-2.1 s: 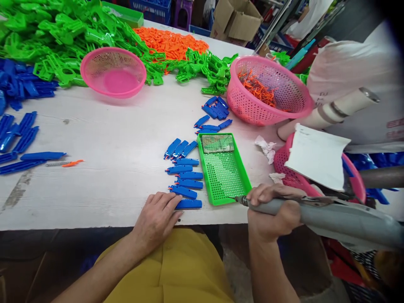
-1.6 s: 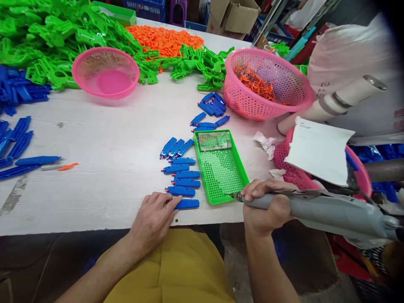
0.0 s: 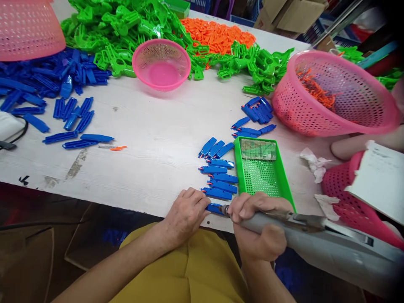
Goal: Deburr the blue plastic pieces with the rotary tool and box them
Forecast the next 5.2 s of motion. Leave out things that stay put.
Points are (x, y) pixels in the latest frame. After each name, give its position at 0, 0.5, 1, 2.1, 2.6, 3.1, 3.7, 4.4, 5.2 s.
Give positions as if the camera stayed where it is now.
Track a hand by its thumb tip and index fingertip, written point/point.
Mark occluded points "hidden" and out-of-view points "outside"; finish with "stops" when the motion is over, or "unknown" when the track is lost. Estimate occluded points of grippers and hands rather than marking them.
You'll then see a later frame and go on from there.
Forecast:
grey rotary tool: (316, 244) (362, 256) outside hidden hidden (395, 234) (394, 273) (342, 249) outside
blue plastic piece: (214, 208) (208, 208) (159, 187) stops
blue plastic piece: (218, 194) (218, 194) (214, 191) (206, 172) (208, 185) (211, 199) (214, 203) (217, 205) (214, 200)
left hand: (207, 209)/(210, 206) (202, 208)/(205, 206) (204, 197)/(207, 187) unknown
right hand: (272, 226)/(260, 211) (296, 228)/(280, 214) (351, 218)/(342, 212) unknown

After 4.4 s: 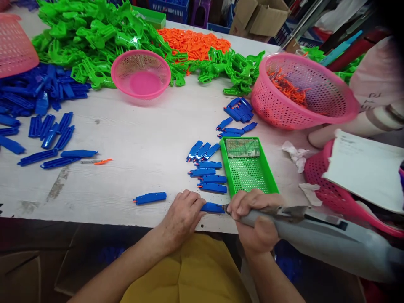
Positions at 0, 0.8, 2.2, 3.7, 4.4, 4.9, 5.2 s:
grey rotary tool: (312, 237) (375, 224) (382, 232) (374, 232) (354, 204) (371, 213) (352, 219)
blue plastic piece: (211, 207) (207, 203) (209, 203) (180, 200) (167, 197) stops
left hand: (203, 210)/(204, 207) (201, 205)/(207, 201) (200, 206)/(204, 201) (172, 201)/(180, 197) (203, 194)/(211, 189) (201, 197)/(204, 190) (202, 197)/(204, 193)
right hand: (259, 215)/(252, 207) (325, 201)/(312, 194) (344, 210)/(321, 201) (332, 208)/(309, 200) (308, 185)/(304, 185) (324, 191)/(314, 187) (304, 200)/(287, 190)

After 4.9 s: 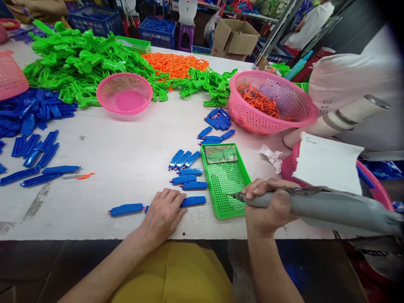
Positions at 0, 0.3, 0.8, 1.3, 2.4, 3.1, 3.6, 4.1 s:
grey rotary tool: (312, 207) (286, 213) (260, 200) (290, 204) (296, 194) (253, 206) (238, 195) (235, 200)
right hand: (277, 191)/(272, 187) (253, 199)/(243, 192) (224, 190)/(222, 189) (264, 191)/(253, 186) (265, 181)/(260, 183) (224, 197)/(218, 189) (210, 190)/(207, 184) (200, 194)/(201, 192)

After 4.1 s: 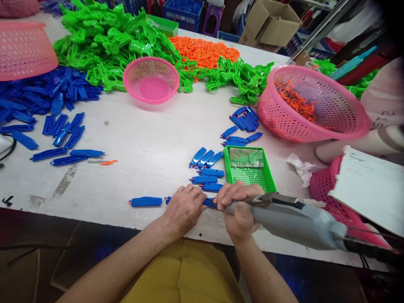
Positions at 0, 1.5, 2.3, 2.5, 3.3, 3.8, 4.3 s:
grey rotary tool: (287, 219) (380, 225) (312, 209) (303, 212) (363, 224) (360, 224) (357, 222)
blue plastic piece: (213, 188) (213, 196) stops
left hand: (205, 205)/(204, 201) (203, 197)/(206, 192) (205, 198)/(206, 196) (205, 198)/(206, 196) (206, 196)/(209, 192) (205, 196)/(209, 192) (201, 197)/(205, 191)
right hand: (239, 203)/(238, 200) (328, 200)/(313, 195) (264, 191)/(260, 190) (253, 191)/(251, 192) (321, 202)/(312, 198) (315, 200)/(308, 198) (313, 198)/(306, 198)

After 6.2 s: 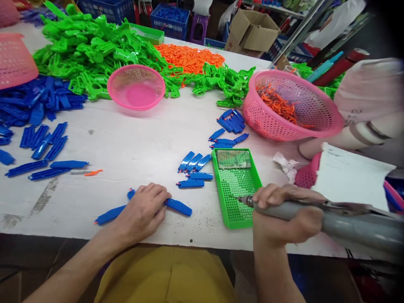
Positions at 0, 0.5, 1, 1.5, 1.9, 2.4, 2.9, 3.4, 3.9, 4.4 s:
grey rotary tool: (328, 221) (327, 208) (318, 203) (324, 207) (304, 219) (289, 211) (289, 207) (282, 204) (320, 214) (332, 213)
blue plastic piece: (191, 183) (201, 195) (201, 197) stops
left hand: (167, 202)/(175, 200) (191, 196)/(196, 193) (190, 198)/(194, 195) (193, 199)/(195, 195) (193, 201)/(194, 196) (194, 202)/(194, 197) (193, 202)/(194, 198) (194, 202)/(194, 198) (193, 201)/(194, 198) (193, 199)/(194, 196)
right hand: (307, 206)/(287, 198) (292, 191)/(285, 188) (287, 187)/(280, 187) (288, 189)/(283, 189) (267, 203)/(257, 195) (253, 197)/(246, 190) (256, 195)/(248, 190) (245, 193)/(241, 191) (297, 198)/(277, 191) (297, 195)/(286, 191)

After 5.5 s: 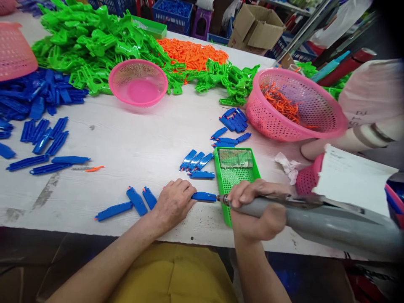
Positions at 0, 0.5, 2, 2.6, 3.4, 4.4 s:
grey rotary tool: (312, 221) (267, 202) (319, 198) (318, 206) (313, 212) (272, 195)
blue plastic piece: (202, 174) (202, 174) (201, 187) (198, 192) stops
left hand: (195, 198)/(195, 195) (194, 201)/(194, 196) (192, 187)/(197, 185) (188, 192)/(192, 189) (189, 193)/(191, 191) (192, 196)/(191, 192)
right hand: (277, 204)/(262, 195) (233, 191)/(229, 186) (287, 183)/(282, 184) (286, 187)/(280, 188) (273, 195)/(261, 190) (232, 183)/(232, 183)

